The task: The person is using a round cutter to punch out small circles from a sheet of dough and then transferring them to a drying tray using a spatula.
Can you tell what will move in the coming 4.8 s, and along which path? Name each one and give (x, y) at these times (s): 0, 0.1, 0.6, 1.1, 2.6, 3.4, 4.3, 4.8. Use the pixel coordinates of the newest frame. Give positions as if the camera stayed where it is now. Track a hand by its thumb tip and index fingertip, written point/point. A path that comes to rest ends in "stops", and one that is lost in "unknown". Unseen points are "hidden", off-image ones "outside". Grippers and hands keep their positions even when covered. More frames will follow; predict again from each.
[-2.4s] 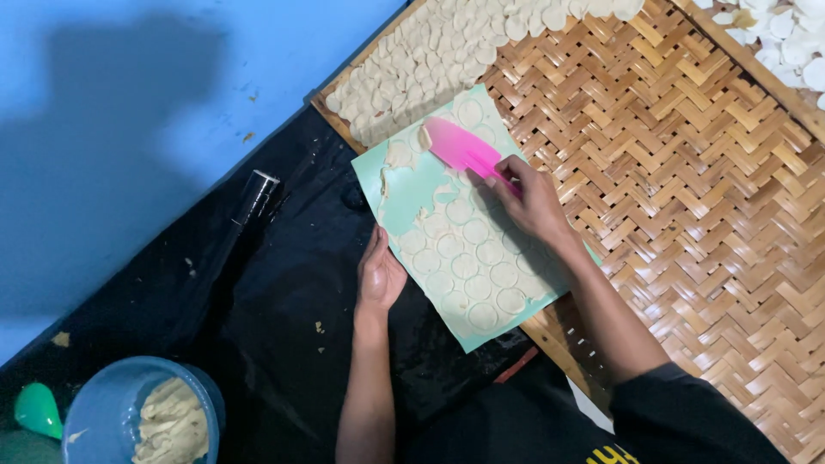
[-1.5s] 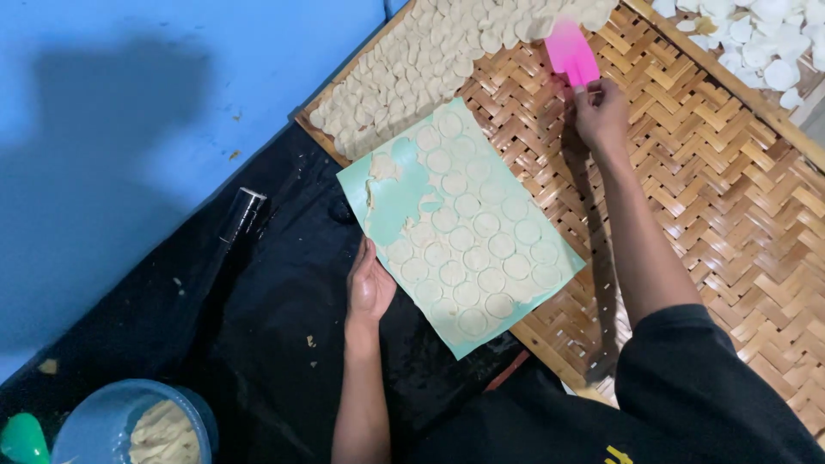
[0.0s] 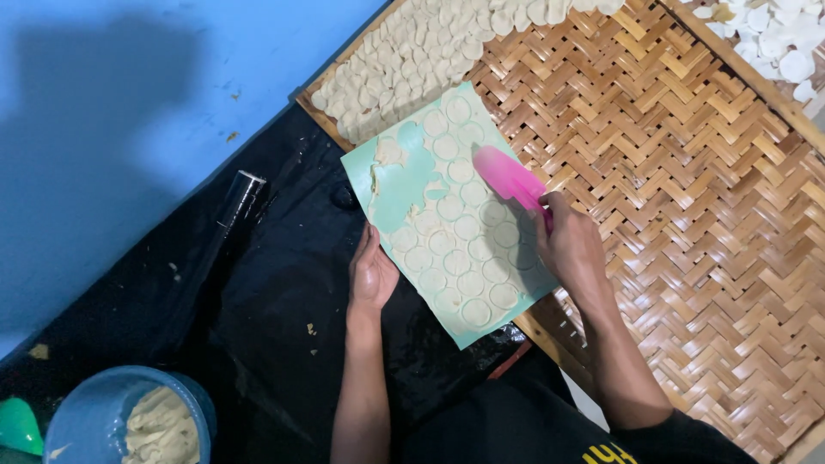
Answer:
pink spatula: (512, 179) (512, 180) (506, 179) (507, 167) (495, 149) (479, 138) (610, 61) (622, 37)
small dough circle: (460, 170) (460, 170) (460, 170) (467, 151) hidden hidden hidden hidden
small dough circle: (436, 124) (436, 124) (436, 124) (436, 124) (436, 124) (437, 125) (586, 32) (593, 14)
right hand: (533, 213)/(543, 204) (531, 214)/(542, 206) (530, 208)/(540, 199) (529, 201)/(531, 206) (518, 183)/(524, 173) (499, 167)/(508, 163) (610, 97)/(618, 100) (625, 79)/(638, 69)

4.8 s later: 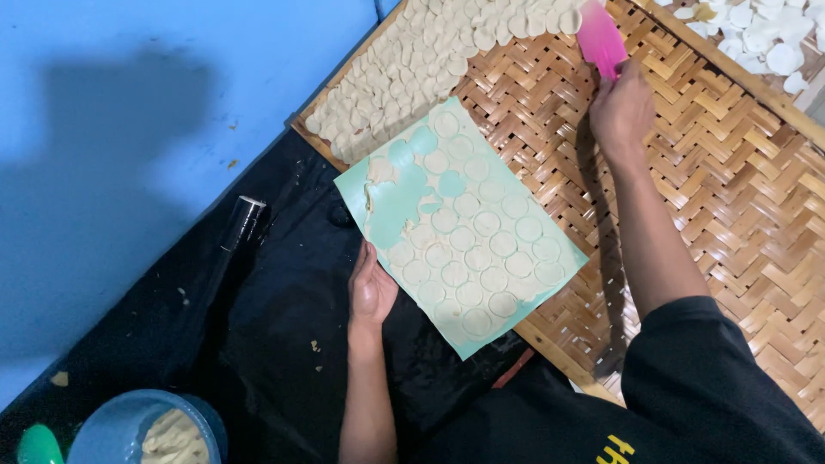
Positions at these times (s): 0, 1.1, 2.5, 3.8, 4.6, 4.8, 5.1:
pink spatula: (602, 41) (488, 167) (615, 57) (511, 156) (499, 155) (494, 155) (521, 120)
small dough circle: (436, 161) (436, 161) (586, 28) hidden hidden hidden hidden
small dough circle: (460, 147) (460, 147) (460, 147) (460, 147) (463, 141) (461, 139) (485, 97)
right hand: (609, 81)/(620, 71) (510, 198)/(518, 192) (614, 94)/(622, 95) (530, 189)/(538, 179) (521, 184)/(523, 177) (519, 189)/(521, 180) (534, 159)/(530, 162)

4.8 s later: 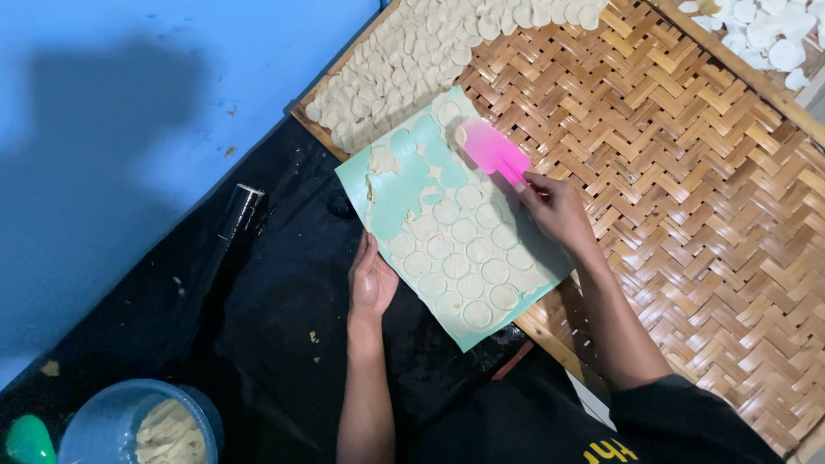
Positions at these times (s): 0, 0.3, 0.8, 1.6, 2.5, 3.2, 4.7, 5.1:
pink spatula: (496, 151) (524, 116) (549, 48) (562, 108) (540, 180) (527, 173) (529, 158) (552, 196)
green sheet with rolled dough: (458, 219) (458, 219) (459, 220) (459, 224) (467, 242) (471, 247) (472, 239) (470, 237)
small dough circle: (463, 134) (488, 92) (516, 24) hidden hidden hidden hidden hidden
right hand: (521, 186)/(523, 177) (537, 155)/(532, 158) (557, 81)/(566, 80) (573, 152)/(583, 140) (549, 222)/(557, 212) (538, 203)/(547, 198) (545, 197)/(553, 185) (569, 232)/(581, 224)

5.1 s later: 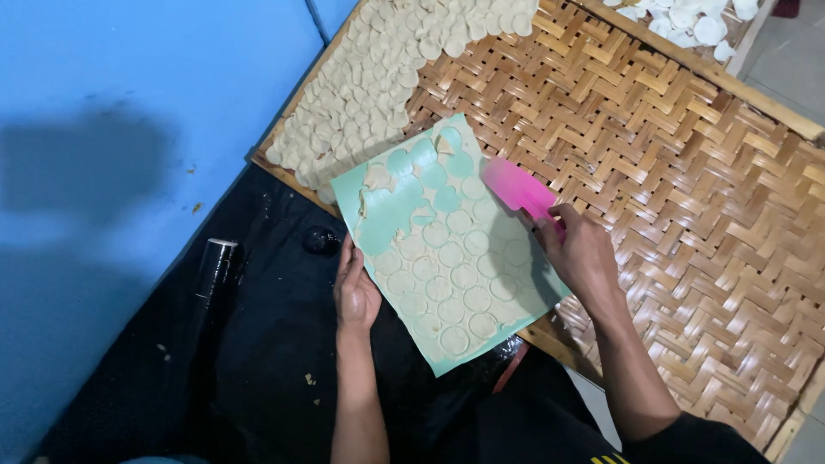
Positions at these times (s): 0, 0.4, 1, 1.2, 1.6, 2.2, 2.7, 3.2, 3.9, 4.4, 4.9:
pink spatula: (521, 191) (519, 201) (509, 165) (513, 95) (501, 67) (482, 124) (522, 212) (536, 225) (523, 228) (516, 200) (518, 68)
small dough circle: (473, 188) (473, 188) (468, 143) (488, 71) (466, 45) hidden hidden hidden hidden hidden hidden
small dough circle: hidden hidden (481, 215) (481, 215) (481, 215) (481, 215) (481, 215) (481, 215) (483, 216) (474, 183) (484, 45)
right hand: (542, 222)/(553, 212) (539, 228)/(549, 220) (529, 203)/(528, 206) (526, 131)/(531, 129) (510, 94)/(517, 95) (505, 161)/(513, 150) (541, 247)/(550, 235) (558, 257)/(568, 250) (548, 255)/(557, 246) (540, 233)/(540, 238) (525, 100)/(528, 103)

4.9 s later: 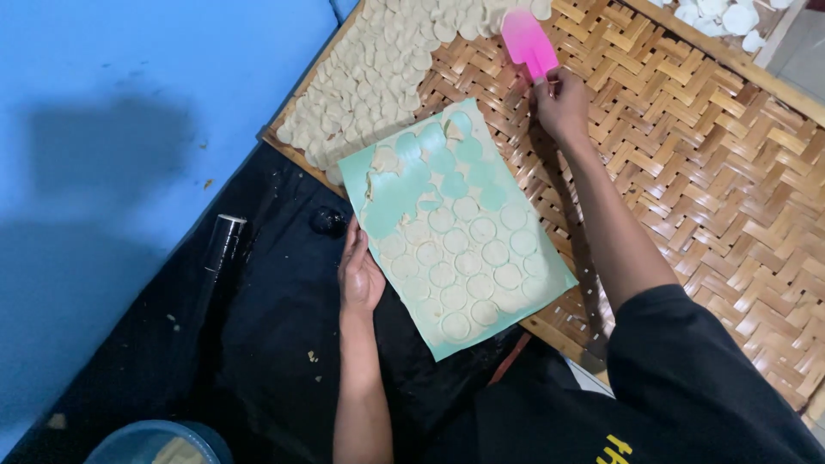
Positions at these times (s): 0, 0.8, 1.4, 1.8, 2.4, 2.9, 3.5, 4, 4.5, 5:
pink spatula: (531, 45) (507, 162) (514, 215) (506, 212) (509, 187) (541, 49) (542, 36) (489, 201) (484, 214) (480, 215)
small dough circle: (465, 208) (465, 208) (465, 208) (463, 205) (469, 171) (513, 24) (511, 20) hidden hidden hidden
right hand: (538, 78)/(541, 82) (535, 193)/(544, 180) (542, 244)/(553, 236) (537, 237)/(544, 226) (531, 220)/(533, 225) (547, 83)/(553, 84) (553, 72)/(564, 61) (526, 231)/(527, 215) (516, 238)/(521, 225) (517, 236)/(514, 230)

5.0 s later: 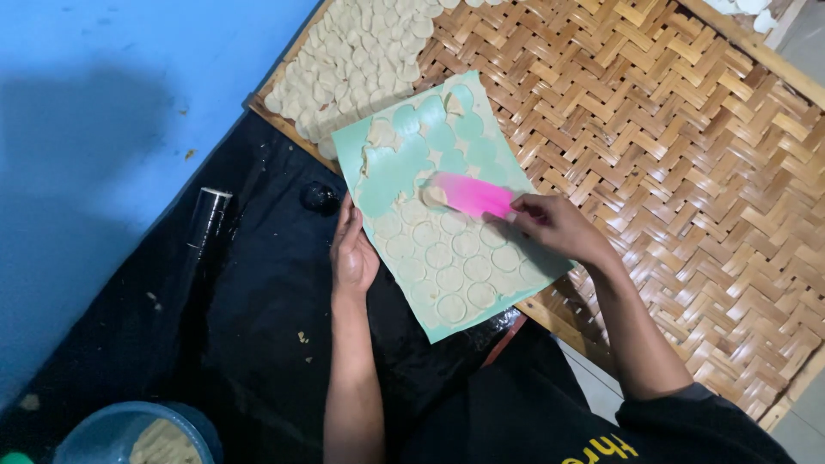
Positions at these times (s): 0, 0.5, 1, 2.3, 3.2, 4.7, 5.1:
pink spatula: (478, 197) (534, 76) (563, 16) (505, 218) (497, 224) (556, 28) (520, 25)
small dough circle: (434, 196) (500, 52) outside hidden hidden hidden hidden
small dough circle: (454, 223) (454, 223) (454, 223) (454, 223) (450, 220) hidden (479, 9)
right hand: (515, 220)/(512, 214) (548, 117)/(555, 113) (566, 51)/(574, 48) (541, 246)/(545, 231) (532, 252)/(531, 240) (561, 62)/(571, 54) (535, 58)/(544, 47)

